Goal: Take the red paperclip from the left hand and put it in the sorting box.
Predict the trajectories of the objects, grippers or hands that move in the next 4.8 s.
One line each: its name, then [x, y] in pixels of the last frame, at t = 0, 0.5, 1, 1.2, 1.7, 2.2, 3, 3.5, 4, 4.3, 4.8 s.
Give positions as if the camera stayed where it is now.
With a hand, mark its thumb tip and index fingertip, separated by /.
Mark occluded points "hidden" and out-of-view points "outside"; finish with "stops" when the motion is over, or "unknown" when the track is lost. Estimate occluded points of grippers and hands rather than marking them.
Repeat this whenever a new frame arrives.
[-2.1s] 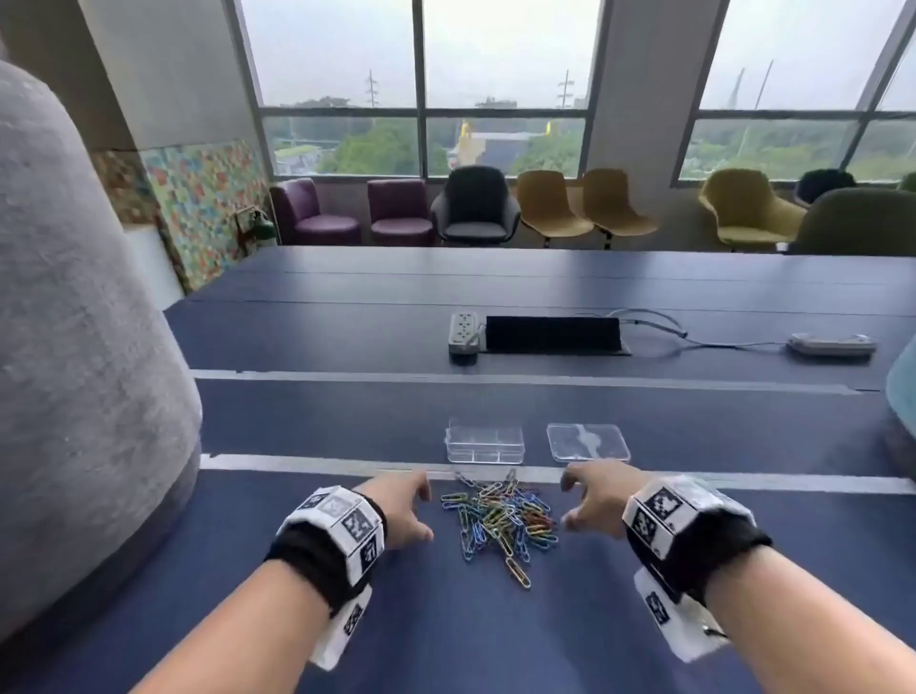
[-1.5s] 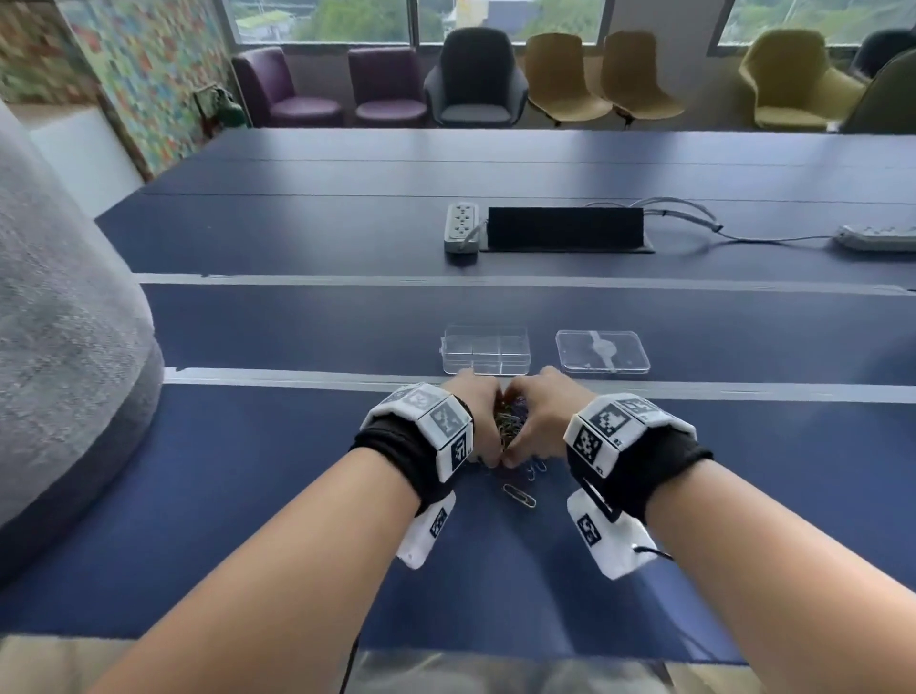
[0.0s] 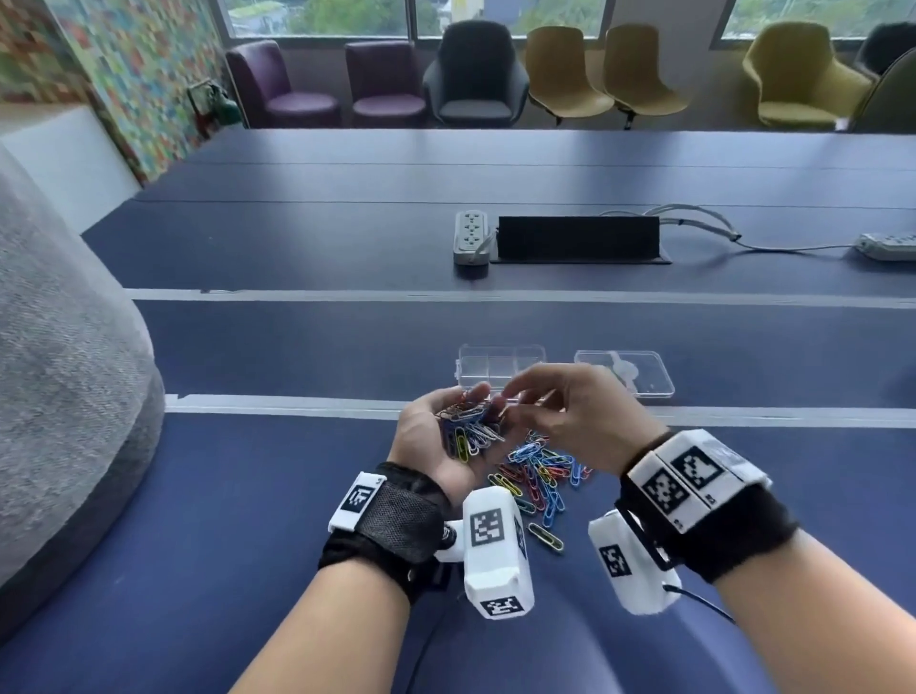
small bunch of blue paperclips: hidden hidden [513, 368] [546, 381] hidden hidden [521, 358] [495, 368] [468, 378] stops
left hand: [474, 387]/[493, 390] [472, 396]/[498, 396] [483, 399]/[511, 394] [484, 399]/[515, 394] [484, 400]/[513, 397] [472, 396]/[510, 394] [464, 399]/[498, 394] [462, 401]/[492, 394] [461, 402]/[491, 397] [471, 397]/[484, 403] [475, 393]/[506, 393]
right hand: [512, 410]/[501, 404] [493, 405]/[472, 403] [521, 373]/[498, 367] [530, 356]/[531, 358] [480, 394]/[486, 397] [471, 417]/[472, 412] [503, 351]/[502, 349] [478, 353]/[449, 358] [486, 370]/[469, 371] [477, 413]/[462, 414] [479, 389]/[470, 385]

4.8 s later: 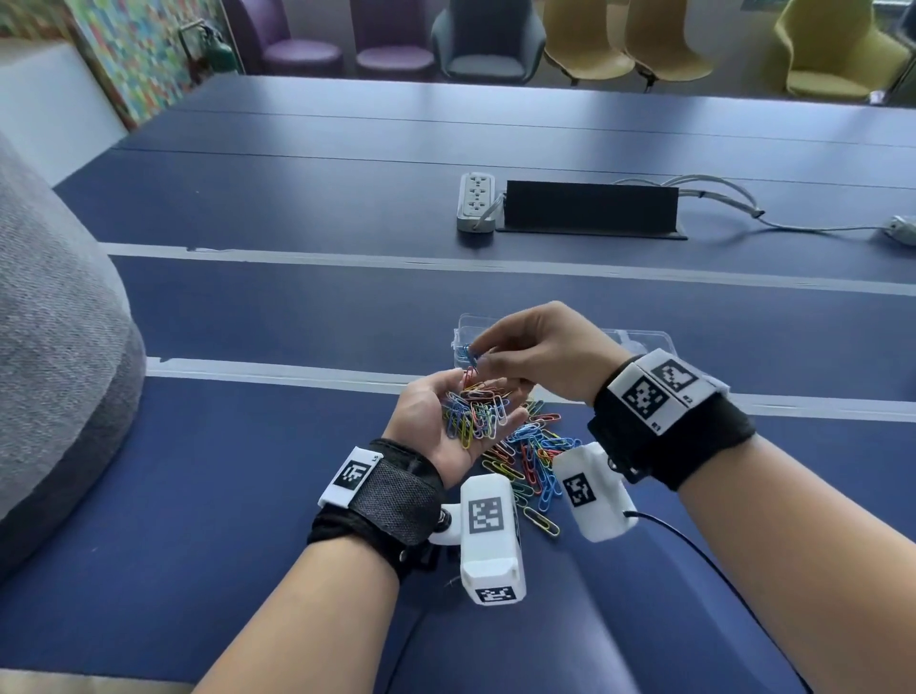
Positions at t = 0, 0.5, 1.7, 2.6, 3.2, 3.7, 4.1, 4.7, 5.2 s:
left hand: [474, 370]/[507, 371] [473, 368]/[512, 369] [453, 370]/[491, 369] [460, 370]/[489, 361] [463, 368]/[495, 355] [469, 367]/[495, 359] stops
right hand: [479, 366]/[469, 362] [518, 339]/[522, 330] [468, 323]/[464, 331] [494, 406]/[478, 388] [492, 387]/[487, 373] [519, 337]/[510, 330] [500, 363]/[495, 367] [480, 415]/[486, 402] [489, 376]/[499, 382]

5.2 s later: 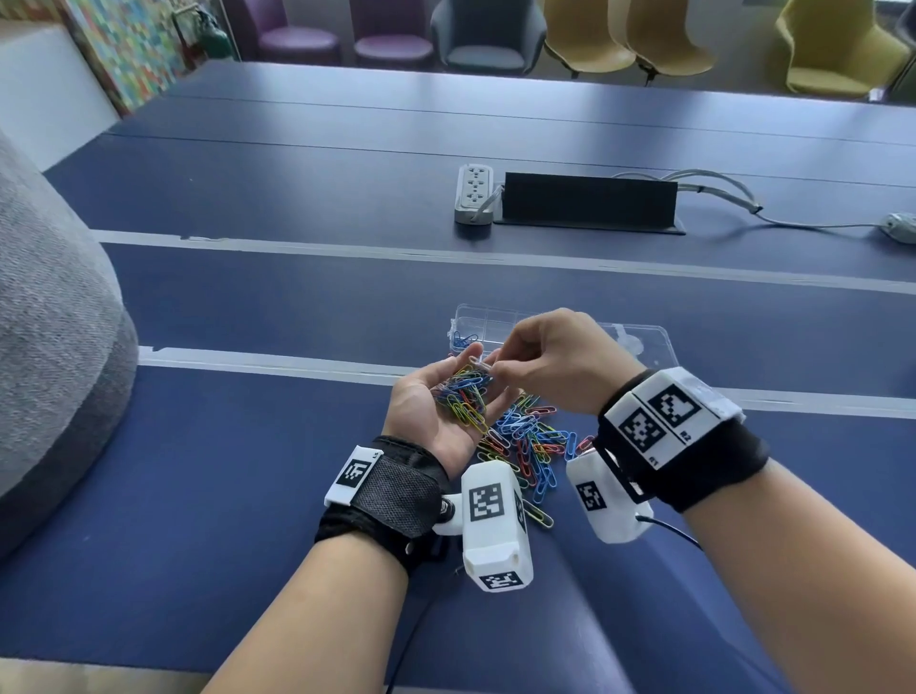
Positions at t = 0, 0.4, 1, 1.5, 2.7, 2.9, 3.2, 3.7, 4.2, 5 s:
handful of colored paperclips: [464, 395] [462, 392] [461, 387] [460, 388] [470, 387] [472, 386] [473, 388] [483, 403] [475, 392] [473, 397]
small bunch of white paperclips: hidden [498, 344] hidden hidden hidden [494, 334] [521, 327] hidden hidden hidden
left hand: [467, 355]/[490, 346] [461, 355]/[489, 342] [459, 354]/[487, 340] [458, 351]/[488, 342] [459, 351]/[491, 336] [457, 349]/[493, 337] [444, 350]/[492, 342] [451, 348]/[501, 343] [456, 357]/[491, 337] [462, 353]/[494, 343]
right hand: [485, 367]/[495, 374] [521, 358]/[479, 345] [476, 385]/[477, 395] [468, 388]/[475, 384] [472, 355]/[473, 357] [483, 315]/[491, 327] [512, 307]/[509, 312] [453, 372]/[451, 374] [445, 345]/[446, 349] [459, 363]/[462, 370]

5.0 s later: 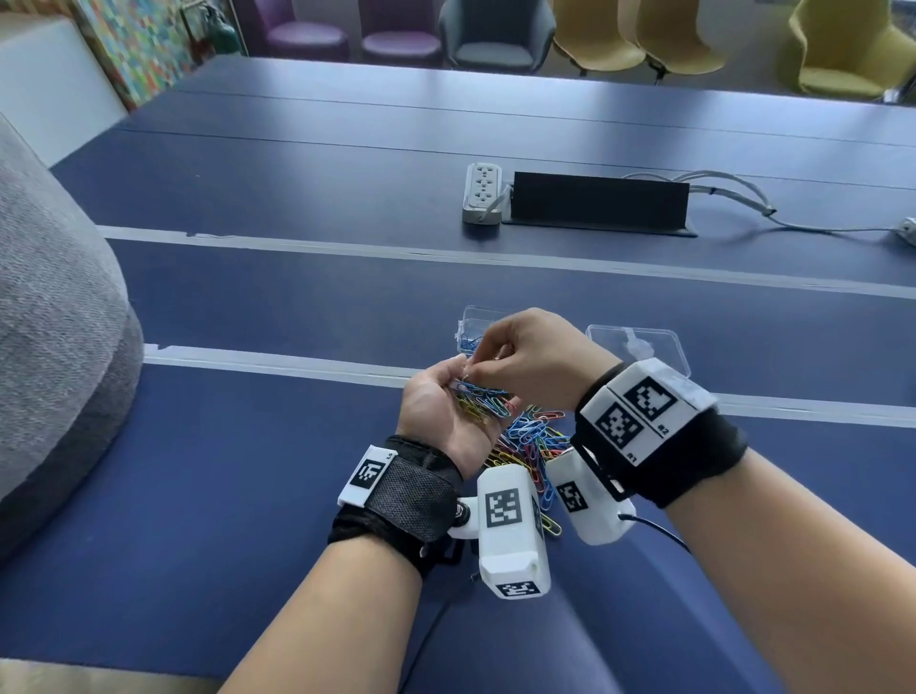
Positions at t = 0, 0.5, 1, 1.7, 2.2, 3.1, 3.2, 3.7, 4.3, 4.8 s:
small bunch of white paperclips: hidden [542, 324] [528, 334] [507, 348] stops
left hand: [470, 356]/[502, 346] [458, 360]/[496, 349] [450, 359]/[488, 349] [465, 359]/[498, 345] [472, 364]/[503, 352] [473, 360]/[500, 357] [473, 360]/[504, 355] [463, 358]/[507, 344] [467, 357]/[509, 348] [472, 356]/[511, 343]
right hand: [467, 366]/[471, 374] [511, 317]/[523, 303] [509, 333]/[511, 334] [512, 332]/[494, 335] [492, 378]/[476, 379] [490, 370]/[472, 368] [484, 386]/[464, 379] [521, 352]/[490, 344] [502, 411]/[494, 399] [546, 329]/[541, 328]

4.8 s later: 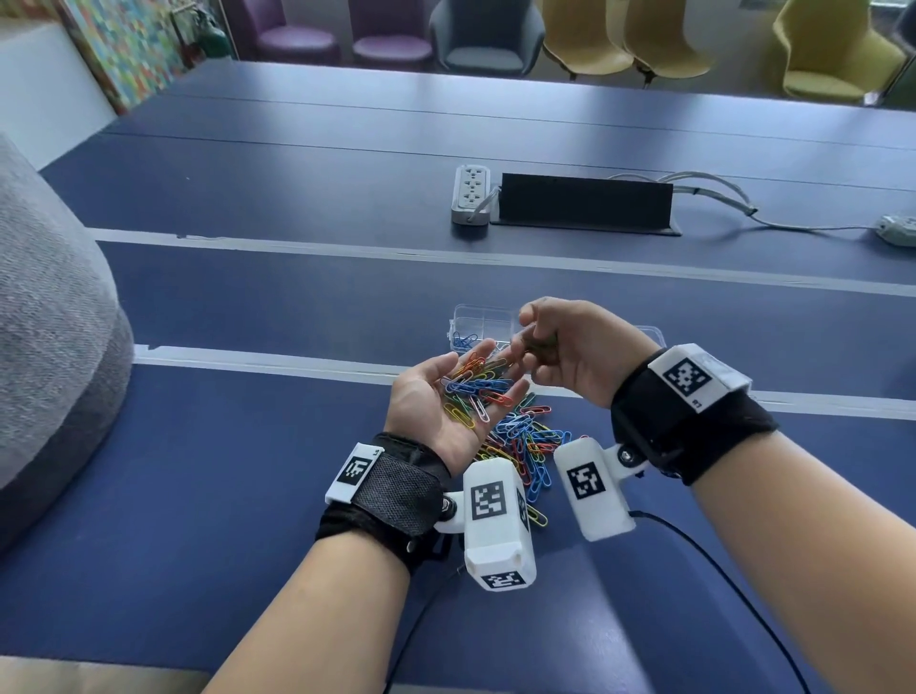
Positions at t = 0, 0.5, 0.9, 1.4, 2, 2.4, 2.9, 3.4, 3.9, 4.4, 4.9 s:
small bunch of green paperclips: [541, 345] [539, 349] [538, 352] [536, 355] [521, 331] [525, 348] stops
small bunch of red paperclips: hidden hidden hidden hidden hidden hidden [466, 373] [474, 378] [482, 378] [488, 358] [522, 334]
left hand: [460, 352]/[498, 340] [467, 362]/[503, 352] [475, 354]/[508, 351] [462, 356]/[496, 349] [454, 357]/[489, 351] [455, 358]/[492, 351] [454, 359]/[493, 348] [462, 359]/[506, 354] [470, 363]/[507, 361] [470, 361]/[512, 359] [490, 359]/[512, 354]
right hand: [531, 326]/[526, 324] [498, 361]/[494, 360] [491, 333]/[490, 353] [520, 341]/[497, 332] [532, 324]/[511, 326] [531, 324]/[510, 318] [487, 418]/[473, 396] [506, 350]/[485, 352] [480, 368]/[471, 371] [491, 340]/[486, 346] [522, 314]/[518, 322]

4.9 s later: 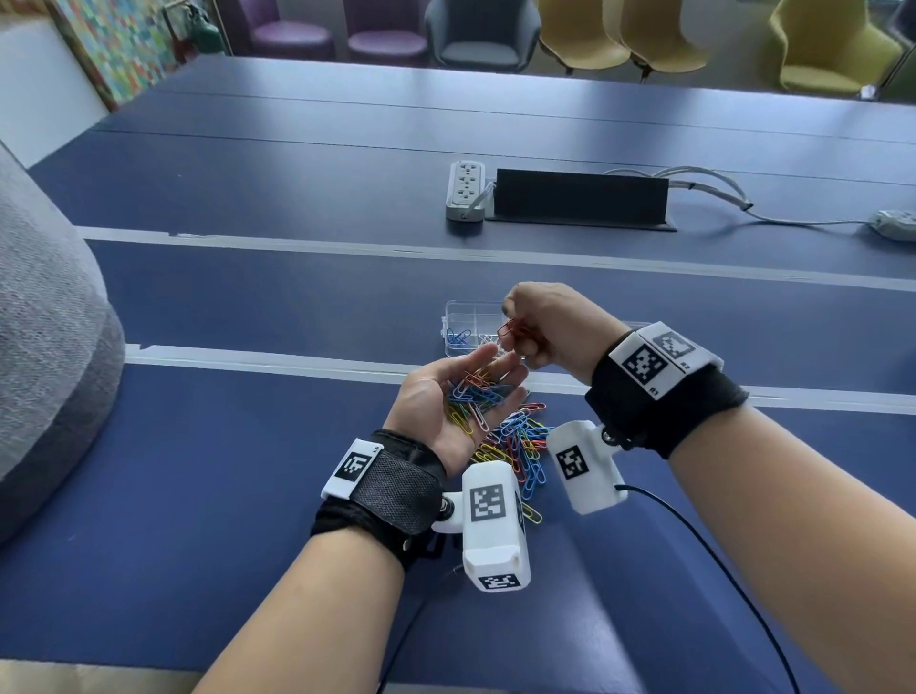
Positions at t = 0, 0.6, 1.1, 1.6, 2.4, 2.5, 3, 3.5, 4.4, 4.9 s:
handful of colored paperclips: [474, 401] [470, 404] [461, 389] [442, 386] [444, 388] [444, 388] [469, 406] [464, 409] [464, 408] [453, 404]
small bunch of red paperclips: [515, 331] hidden hidden hidden [460, 324] stops
left hand: [484, 356]/[505, 351] [468, 370]/[508, 349] [453, 364]/[488, 344] [437, 361]/[470, 340] [436, 363]/[470, 340] [438, 361]/[472, 340] [456, 374]/[500, 355] [460, 370]/[484, 368] [461, 369]/[491, 356] [445, 369]/[469, 354]
right hand: [515, 311]/[511, 319] [461, 376]/[482, 374] [509, 308]/[509, 305] [465, 292]/[435, 296] [485, 282]/[455, 287] [488, 290]/[462, 297] [491, 376]/[472, 379] [475, 366]/[456, 372] [488, 350]/[466, 350] [463, 433]/[465, 414]

